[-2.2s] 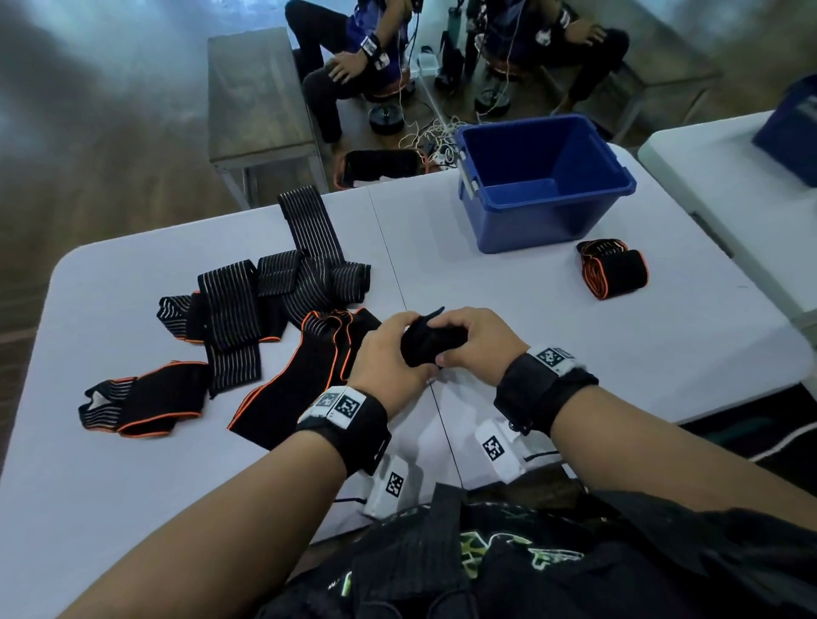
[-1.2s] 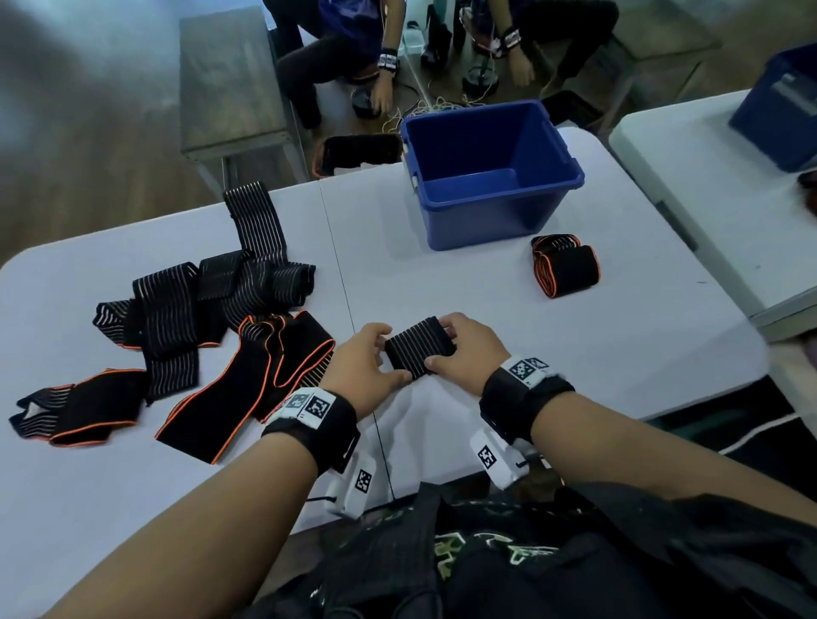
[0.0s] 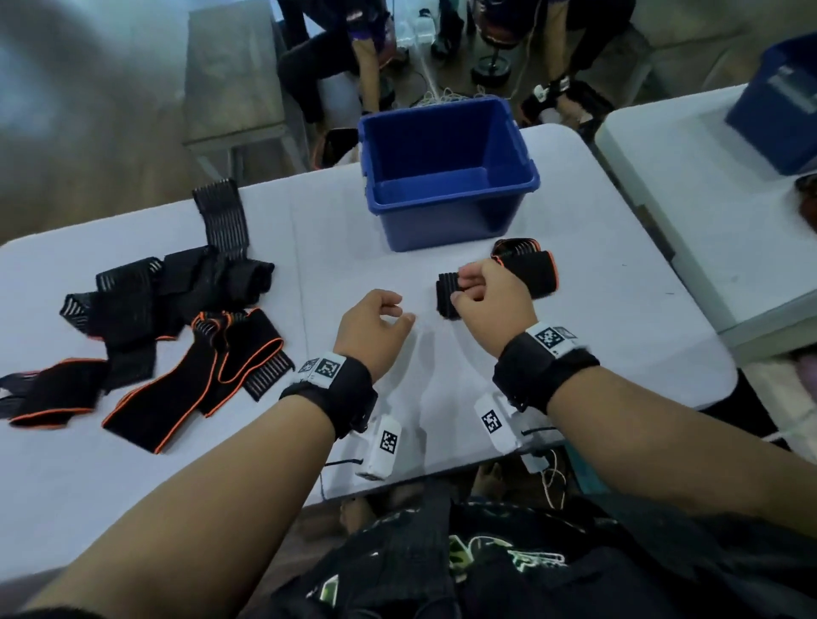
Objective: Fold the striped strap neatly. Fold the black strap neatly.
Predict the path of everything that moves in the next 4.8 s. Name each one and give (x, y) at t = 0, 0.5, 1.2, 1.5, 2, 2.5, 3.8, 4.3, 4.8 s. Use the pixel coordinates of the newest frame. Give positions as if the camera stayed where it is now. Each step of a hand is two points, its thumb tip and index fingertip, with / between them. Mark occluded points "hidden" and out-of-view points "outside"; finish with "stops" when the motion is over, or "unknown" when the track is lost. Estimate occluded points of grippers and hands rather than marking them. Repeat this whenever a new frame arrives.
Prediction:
black strap with white stripes: (451, 295) (468, 292) stops
black strap with orange edges: (194, 375) (219, 358) (207, 394) (190, 381) (102, 290) (95, 209) (274, 244) (266, 217) (344, 327)
left hand: (410, 312)/(400, 301) (193, 364)/(174, 354) (174, 394)/(164, 381) (142, 344)/(129, 337) outside (5, 81)/outside (202, 173)/(133, 70) (225, 139)/(191, 69) (321, 266)/(321, 236)
right hand: (458, 292)/(460, 273) (288, 346)/(285, 332) (209, 358)/(211, 346) (177, 341)/(166, 331) (73, 161)/(32, 146) (79, 160)/(73, 128) (269, 216)/(254, 181) (289, 308)/(264, 268) (362, 396)/(358, 371)

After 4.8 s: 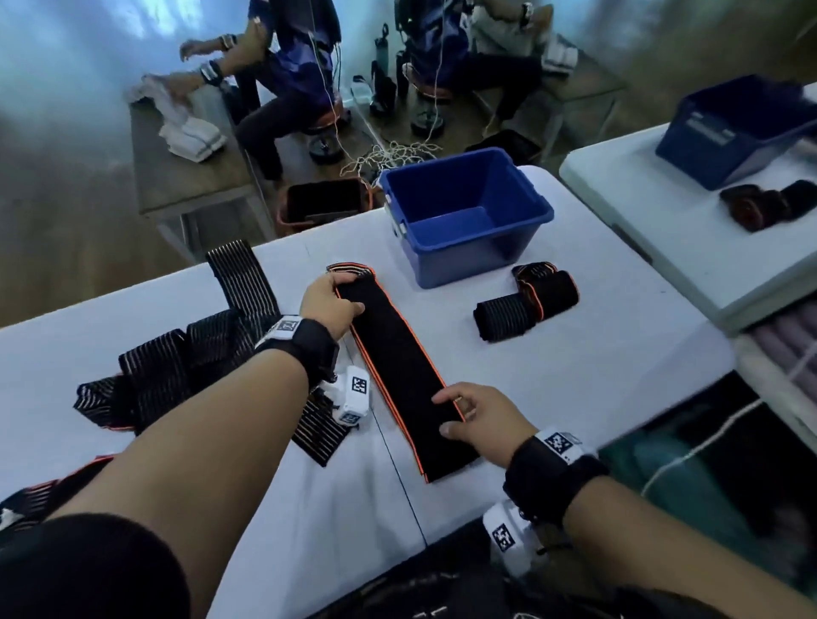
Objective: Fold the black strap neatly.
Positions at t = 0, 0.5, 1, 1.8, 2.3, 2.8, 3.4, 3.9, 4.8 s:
black strap with orange edges: (398, 368) (399, 373) (398, 371) (405, 383) (411, 384) (409, 385) (407, 381) (407, 371) (392, 375)
left hand: (365, 312)/(360, 283) (365, 320)/(353, 293) (378, 373)/(372, 370) (398, 461)/(405, 454) (399, 484)/(413, 460) (443, 492)/(418, 455) (437, 497)/(422, 463) (415, 438)/(405, 422) (413, 438)/(412, 446)
right hand: (444, 429)/(435, 405) (445, 429)/(447, 406) (439, 396)/(434, 384) (468, 423)/(459, 419) (485, 452)/(462, 430) (465, 442)/(451, 439) (471, 475)/(450, 442) (453, 429)/(467, 440) (439, 425)/(439, 424)

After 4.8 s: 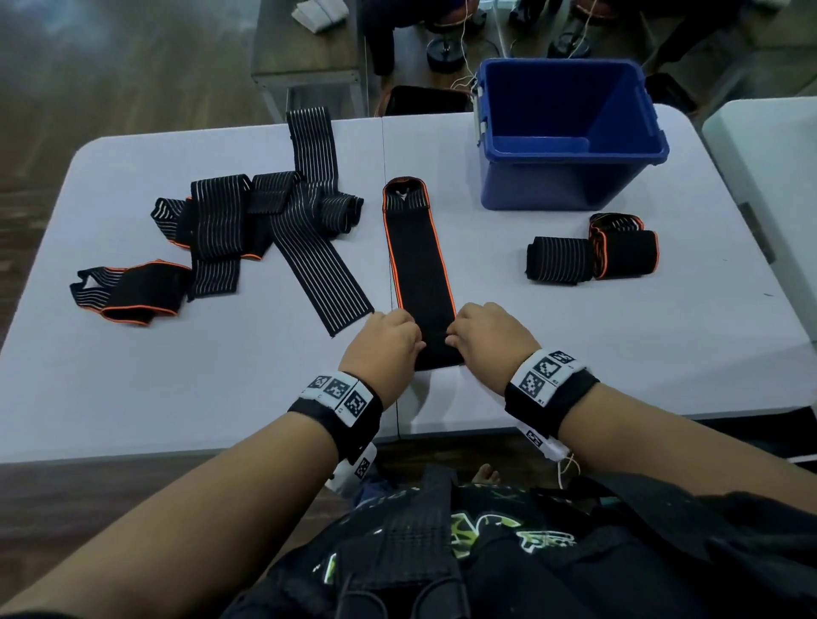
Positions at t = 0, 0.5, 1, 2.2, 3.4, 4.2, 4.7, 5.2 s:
black strap with orange edges: (420, 274) (420, 266) (426, 275) (425, 280) (428, 266) (451, 260) (492, 252) (491, 250)
left hand: (420, 339)/(417, 347) (416, 341)/(416, 326) (406, 322)/(395, 316) (412, 308)/(400, 336) (404, 293)/(403, 290) (426, 266)/(422, 267) (465, 274)/(457, 260) (346, 317)/(342, 314)
right hand: (449, 337)/(450, 338) (453, 334)/(449, 332) (445, 320)/(448, 312) (446, 312)/(471, 330) (454, 288)/(468, 312) (479, 269)/(479, 271) (531, 270)/(533, 256) (417, 286)/(413, 275)

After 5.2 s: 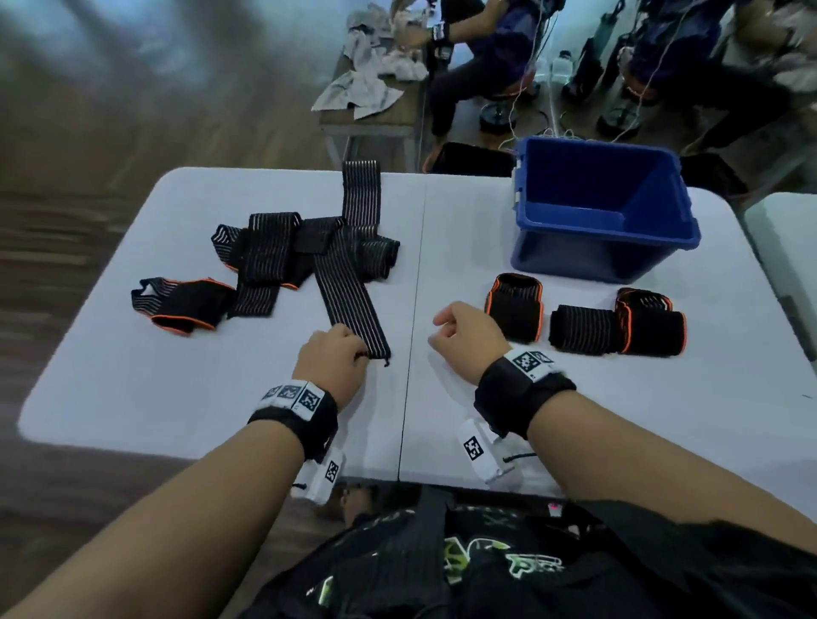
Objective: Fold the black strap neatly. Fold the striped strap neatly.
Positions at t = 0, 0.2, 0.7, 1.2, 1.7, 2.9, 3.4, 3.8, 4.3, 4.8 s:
black strap with white stripes: (268, 254) (268, 254) (268, 254) (268, 254) (248, 245) (321, 142) (365, 95) (408, 132) (400, 138) (424, 295)
black strap with white stripes: (355, 259) (354, 261) (341, 265) (338, 263) (313, 253) (171, 204) stops
left hand: (366, 354)/(363, 351) (349, 350)/(352, 354) (250, 315)/(267, 324) (241, 320)/(257, 309) (221, 270)/(235, 270) outside outside outside (361, 19)/outside (416, 170)/(429, 146)
right hand: (437, 335)/(434, 325) (398, 352)/(388, 333) (317, 311)/(324, 323) (335, 294)/(339, 294) (323, 278)/(302, 265) outside outside outside (378, 168)/(372, 138) (410, 397)/(412, 361)

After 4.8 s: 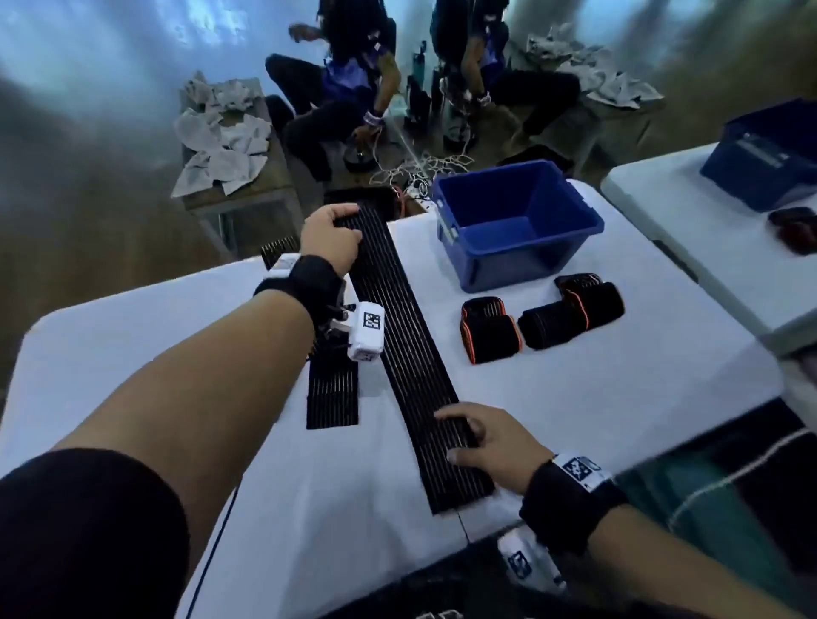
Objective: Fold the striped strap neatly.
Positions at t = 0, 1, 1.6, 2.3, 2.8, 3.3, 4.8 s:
black strap with white stripes: (408, 351) (414, 384) (418, 385) (427, 378) (429, 384) (423, 387) (427, 404)
black strap with white stripes: (331, 376) (302, 362) stops
left hand: (356, 237)/(360, 212) (313, 337)/(311, 337) (452, 538)/(439, 492) (440, 496)/(424, 478) (426, 466)/(428, 482) (434, 466)/(428, 464) (438, 472)/(421, 451)
right hand: (450, 458)/(435, 422) (463, 454)/(459, 442) (480, 471)/(475, 462) (481, 469)/(485, 477) (467, 453)/(491, 463) (476, 456)/(468, 437) (460, 442)/(493, 445)

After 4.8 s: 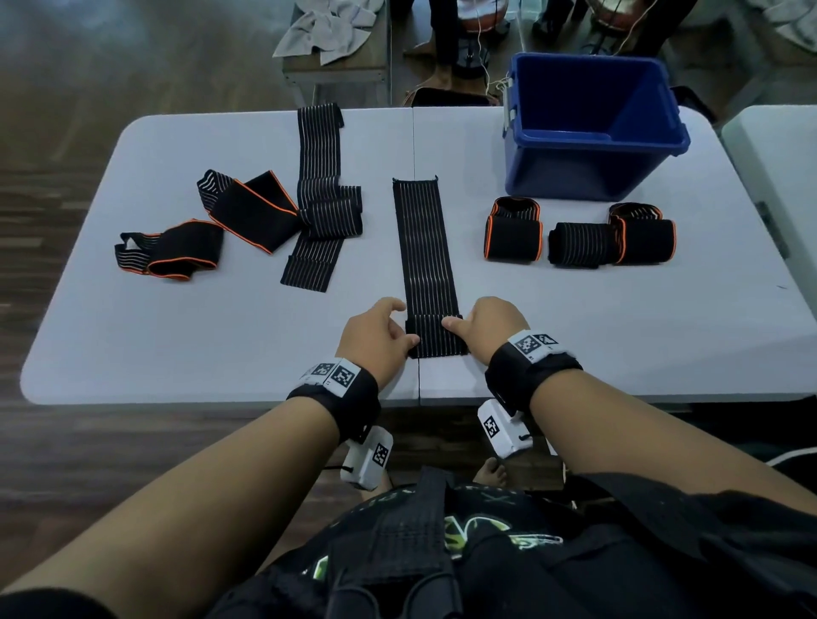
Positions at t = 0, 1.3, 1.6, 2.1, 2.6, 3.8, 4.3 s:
left hand: (414, 330)/(406, 310) (412, 320)/(398, 342) (416, 318)/(412, 302) (411, 315)/(412, 297) (412, 299)/(401, 327) (417, 278)/(409, 295) (422, 279)/(396, 306)
right hand: (445, 316)/(475, 329) (445, 312)/(475, 332) (448, 311)/(462, 301) (450, 311)/(456, 305) (448, 298)/(466, 326) (452, 268)/(458, 298) (440, 276)/(464, 294)

